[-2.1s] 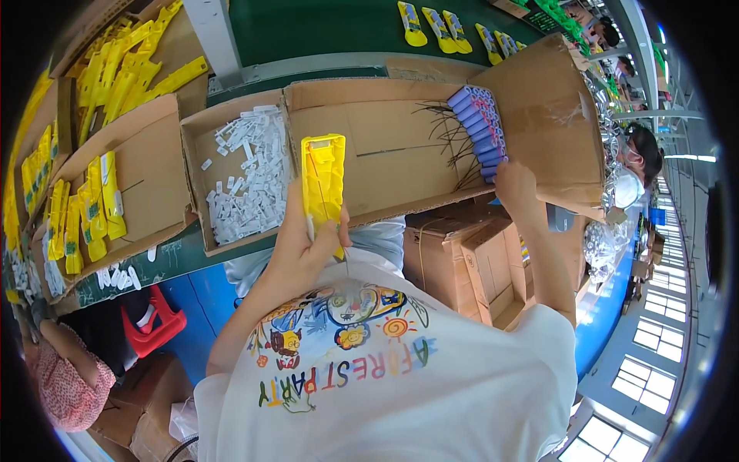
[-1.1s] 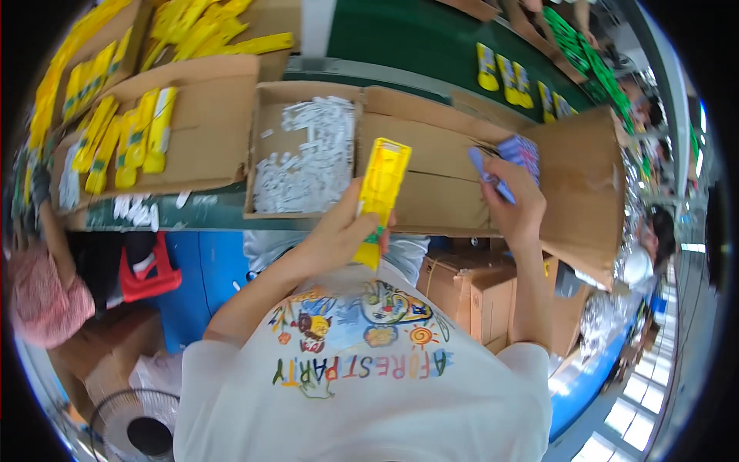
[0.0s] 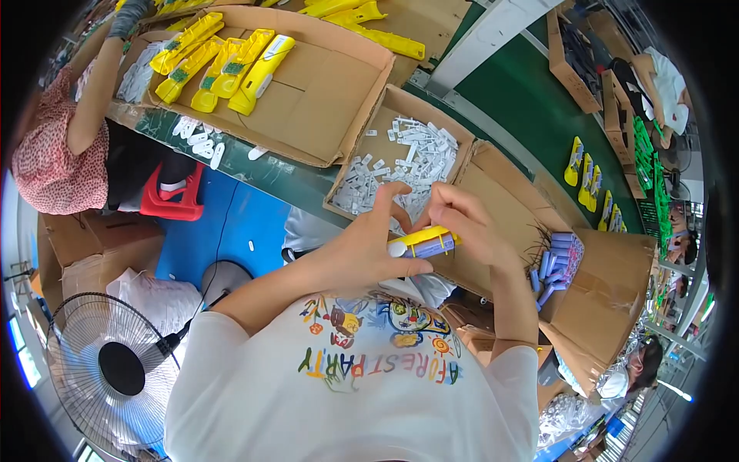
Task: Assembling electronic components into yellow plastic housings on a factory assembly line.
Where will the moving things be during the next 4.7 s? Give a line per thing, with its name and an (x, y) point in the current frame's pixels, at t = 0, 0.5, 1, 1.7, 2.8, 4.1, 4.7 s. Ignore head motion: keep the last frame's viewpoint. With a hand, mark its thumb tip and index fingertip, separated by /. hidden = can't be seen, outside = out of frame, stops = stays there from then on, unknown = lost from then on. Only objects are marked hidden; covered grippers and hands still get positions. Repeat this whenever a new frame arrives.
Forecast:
yellow plastic housing: (421, 240) (337, 179) (384, 195) (391, 205) (578, 159) stops
yellow plastic housing: (262, 74) (262, 74) (262, 74) (262, 74) (426, 163) (452, 232) (328, 179)
purple battery with wires: (432, 246) (337, 160) (389, 179) (397, 195) (580, 154) stops
purple battery with wires: hidden hidden hidden hidden hidden (449, 230) (329, 157)
small white plastic clip: hidden hidden (418, 142) (406, 158) hidden hidden hidden
left hand: (423, 260)/(405, 201) (341, 177)/(357, 167) (390, 195)/(393, 176) (396, 216)/(398, 186) (437, 181)/(444, 143) (442, 245)/(458, 209) (328, 193)/(340, 161)
right hand: (432, 206)/(431, 221) (421, 154)/(410, 153) (416, 159)/(411, 139) (416, 160)/(434, 161) (459, 213)/(440, 204) (463, 247)/(453, 218) (419, 143)/(411, 137)

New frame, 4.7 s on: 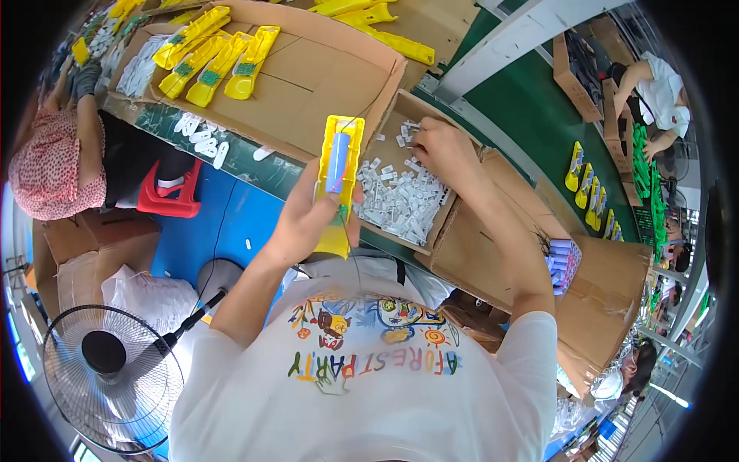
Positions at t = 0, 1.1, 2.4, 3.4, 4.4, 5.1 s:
yellow plastic housing: (337, 185) (388, 209) (571, 159) stops
yellow plastic housing: (252, 62) (252, 62) (252, 53) (444, 204) (455, 240) (429, 223)
purple battery with wires: (338, 162) (397, 192) (573, 154) stops
purple battery with wires: hidden hidden hidden hidden (534, 227) (432, 219)
left hand: (337, 199)/(349, 166) (397, 213)/(395, 194) (266, 64)/(244, 54) (445, 219)/(450, 200) (461, 265)/(470, 234) (429, 253)/(441, 209)
right hand: (424, 148)/(416, 142) (411, 166)/(409, 146) (568, 131)/(568, 122) (455, 225)/(467, 214) (552, 250)/(551, 245) (436, 230)/(444, 227)

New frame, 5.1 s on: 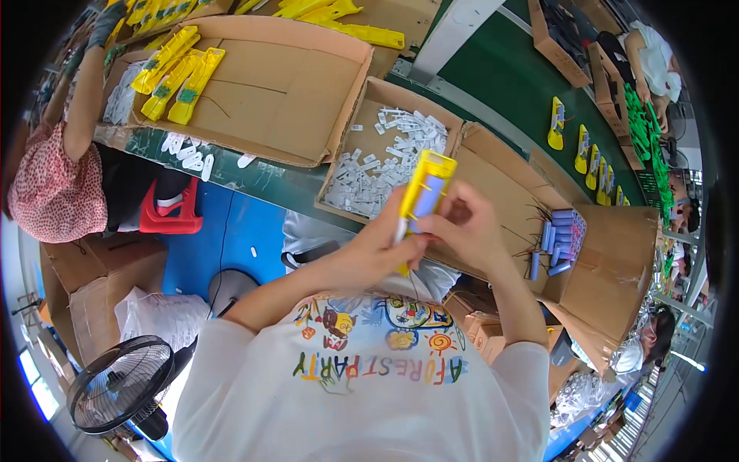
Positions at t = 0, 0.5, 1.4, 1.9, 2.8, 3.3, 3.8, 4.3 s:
yellow plastic housing: (420, 208) (332, 194) (370, 198) (433, 169) (572, 121) stops
yellow plastic housing: hidden hidden hidden hidden (212, 69) (299, 68) (401, 155) (419, 171)
yellow plastic housing: (195, 87) (195, 87) (195, 87) (195, 87) (259, 88) stops
yellow plastic housing: hidden hidden hidden hidden (254, 74) (323, 93) stops
purple battery with wires: (425, 204) (335, 173) (379, 183) (445, 156) (566, 114) stops
small white plastic clip: hidden hidden (388, 143) (444, 119) hidden hidden hidden hidden
left hand: (420, 239)/(427, 192) (353, 207)/(352, 164) (386, 204)/(388, 175) (421, 188)/(427, 155) (247, 87)/(235, 59) (306, 75)/(283, 67) (410, 193)/(417, 153) (415, 206)/(422, 148)
right hand: (424, 214)/(432, 210) (401, 156)/(401, 150) (401, 150)/(406, 130) (463, 123)/(451, 116) (541, 146)/(535, 132) (503, 213)/(497, 201) (473, 176)/(474, 142) (457, 199)/(451, 190)

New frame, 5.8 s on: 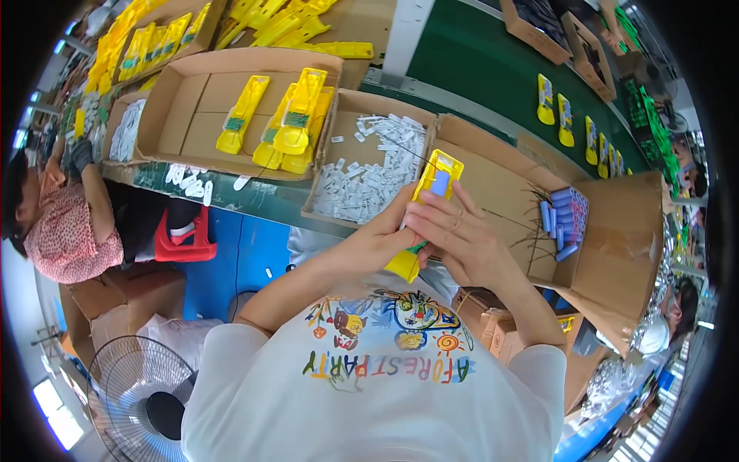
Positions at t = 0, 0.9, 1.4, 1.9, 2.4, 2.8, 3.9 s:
yellow plastic housing: (424, 215) (329, 201) (348, 202) (351, 195) (559, 101) (542, 101) (542, 101)
yellow plastic housing: (242, 114) (242, 114) (242, 114) (242, 114) (257, 106) (352, 145) (433, 217)
purple battery with wires: (436, 192) (330, 182) (353, 185) (356, 182) (563, 98) (540, 93) (540, 93)
small white plastic clip: hidden (375, 153) (352, 147) (365, 148) hidden hidden hidden
left hand: (423, 230)/(430, 182) (328, 191)/(341, 173) (361, 200)/(363, 176) (361, 201)/(361, 174) (239, 108)/(230, 88) (366, 139)/(362, 123) (436, 235)/(443, 210)
right hand: (435, 245)/(411, 223) (382, 156)/(377, 144) (362, 148)/(360, 132) (381, 155)/(387, 148) (567, 74)/(566, 69) (408, 169)/(393, 143) (479, 229)/(469, 211)

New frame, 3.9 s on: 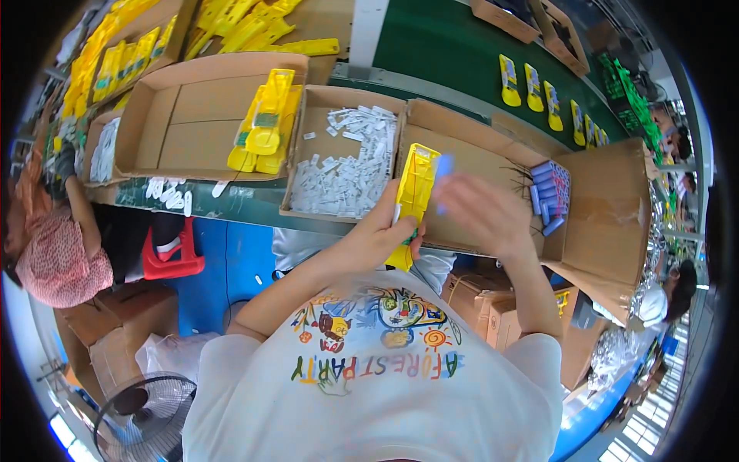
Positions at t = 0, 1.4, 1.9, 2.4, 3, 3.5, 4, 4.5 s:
yellow plastic housing: (411, 204) (342, 187) (373, 180) (379, 180) (505, 76) stops
yellow plastic housing: (269, 111) (269, 111) (269, 111) (269, 111) (241, 92) (397, 153) (416, 161) (427, 196)
purple battery with wires: (442, 181) (344, 170) (375, 164) (383, 168) (506, 70) stops
purple battery with wires: hidden hidden hidden hidden hidden hidden (545, 189) (524, 183)
small white plastic clip: hidden (340, 134) (372, 125) (376, 125) hidden hidden hidden hidden
left hand: (415, 222)/(420, 196) (343, 191)/(346, 170) (376, 186)/(379, 166) (382, 192)/(387, 171) (258, 111)/(259, 101) (401, 194)/(394, 138) (418, 180)/(416, 154) (428, 217)/(435, 192)
right hand: (458, 211)/(445, 193) (358, 133)/(365, 125) (386, 129)/(391, 119) (390, 112)/(397, 107) (504, 50)/(503, 37) (405, 166)/(408, 161) (416, 199)/(427, 198) (519, 197)/(520, 182)

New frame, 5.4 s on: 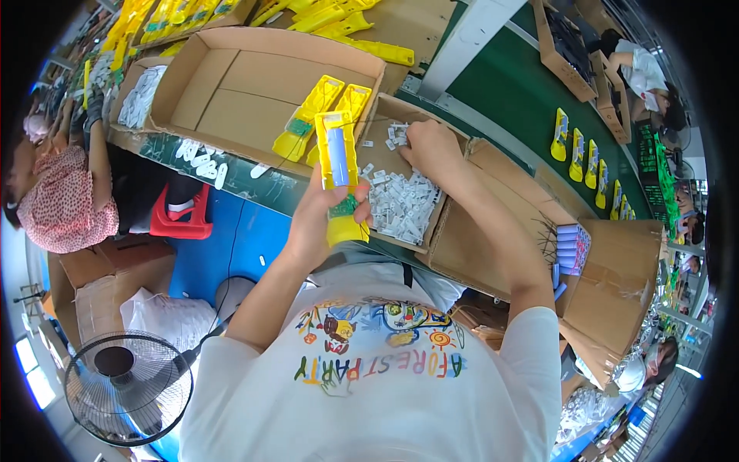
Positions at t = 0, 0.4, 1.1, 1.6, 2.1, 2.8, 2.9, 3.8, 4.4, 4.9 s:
yellow plastic housing: (341, 178) (342, 190) (361, 203) (386, 202) (349, 189) (371, 204) (374, 204) (534, 112) (551, 127) (551, 127)
yellow plastic housing: (306, 118) (306, 118) (306, 118) (306, 118) (306, 118) (306, 118) (306, 118) (306, 117) (403, 150) (405, 193)
purple battery with wires: (337, 156) (332, 175) (357, 190) (386, 187) (343, 168) (370, 187) (375, 185) (546, 104) (553, 119) (553, 119)
small white plastic clip: hidden hidden (401, 130) (407, 148) hidden hidden hidden hidden hidden hidden
left hand: (344, 192)/(348, 158) (347, 203)/(354, 169) (350, 212)/(376, 182) (391, 207)/(399, 189) (350, 190)/(358, 173) (373, 206)/(379, 196) (378, 204)/(384, 197) (302, 127)/(296, 89) (420, 172)/(415, 141) (400, 203)/(404, 172)
right hand: (410, 151)/(412, 146) (394, 136)/(408, 135) (415, 137)/(413, 127) (417, 150)/(422, 147) (431, 138)/(433, 136) (413, 137)/(406, 127) (413, 136)/(409, 128) (563, 86)/(556, 83) (442, 220)/(428, 215) (419, 217)/(427, 207)

